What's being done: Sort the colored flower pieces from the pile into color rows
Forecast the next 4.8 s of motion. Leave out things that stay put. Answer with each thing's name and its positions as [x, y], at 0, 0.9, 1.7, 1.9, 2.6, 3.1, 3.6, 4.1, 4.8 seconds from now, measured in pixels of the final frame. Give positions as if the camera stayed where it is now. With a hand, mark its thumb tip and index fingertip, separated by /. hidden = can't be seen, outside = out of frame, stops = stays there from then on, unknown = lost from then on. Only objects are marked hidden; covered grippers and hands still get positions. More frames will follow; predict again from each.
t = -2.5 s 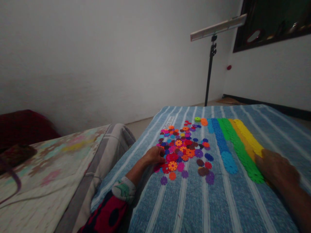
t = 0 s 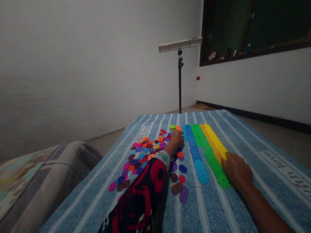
light blue flower piece: hidden hidden [133, 189] [132, 185] [166, 149] [183, 137] hidden hidden hidden
right hand: [223, 159]/[225, 160] [226, 160]/[229, 166] [225, 159]/[229, 164] [225, 159]/[229, 165] [223, 160]/[227, 161] [223, 160]/[225, 160] [223, 160]/[226, 161] [224, 160]/[227, 164] [224, 160]/[227, 165]

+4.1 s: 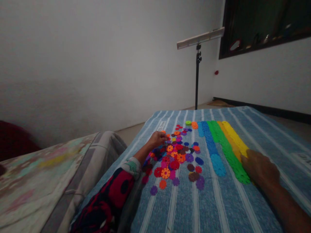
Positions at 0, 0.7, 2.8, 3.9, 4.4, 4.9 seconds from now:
left hand: [167, 140]/[167, 141] [165, 156]/[163, 156] unknown

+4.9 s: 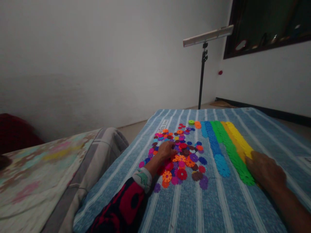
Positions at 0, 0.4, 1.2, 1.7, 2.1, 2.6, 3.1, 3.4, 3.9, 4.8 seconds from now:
light blue flower piece: hidden hidden hidden hidden hidden hidden [167, 149] [167, 146] [171, 141] [204, 131]
left hand: [175, 152]/[174, 151] [170, 147]/[173, 146] [166, 147]/[166, 149] [166, 147]/[166, 147] [164, 150]/[165, 149] [167, 154]/[168, 152] [165, 153]/[164, 152] [166, 150]/[165, 149] [166, 147]/[172, 145] [200, 133]/[205, 132]

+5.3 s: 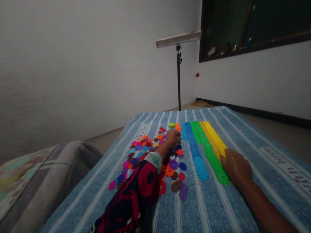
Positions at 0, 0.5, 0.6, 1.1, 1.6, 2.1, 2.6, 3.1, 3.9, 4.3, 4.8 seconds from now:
light blue flower piece: hidden hidden hidden [175, 147] [177, 140] [184, 138] hidden hidden hidden hidden hidden
light blue flower piece: [138, 148] [138, 148] [138, 148] [138, 148] [138, 148] [138, 148] [138, 148] [138, 148] [134, 156] [142, 151] [183, 138]
left hand: [178, 139]/[182, 138] [174, 152]/[176, 149] [175, 152]/[176, 149] [175, 152]/[175, 151] [174, 141]/[173, 142] [182, 138]/[183, 140] [162, 141]/[164, 142] [134, 157]/[136, 157] [140, 159]/[137, 157] [147, 149]/[143, 149] [179, 138]/[181, 139]

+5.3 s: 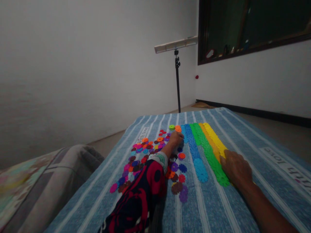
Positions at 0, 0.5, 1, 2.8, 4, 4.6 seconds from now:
light blue flower piece: [139, 156] [138, 157] [138, 157] [184, 142] hidden hidden
left hand: [181, 141]/[184, 140] [150, 147]/[151, 146] [140, 155]/[141, 155] [182, 142]/[183, 141] [138, 153]/[137, 154] [141, 152]/[139, 152]

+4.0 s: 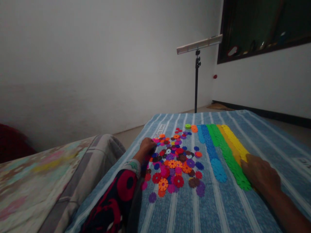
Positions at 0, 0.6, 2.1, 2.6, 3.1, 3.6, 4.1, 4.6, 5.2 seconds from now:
light blue flower piece: hidden [158, 145] hidden [200, 140] [201, 142] [201, 142] [201, 142] [201, 142] hidden
light blue flower piece: hidden hidden hidden hidden hidden hidden [153, 147] [165, 140] [199, 140]

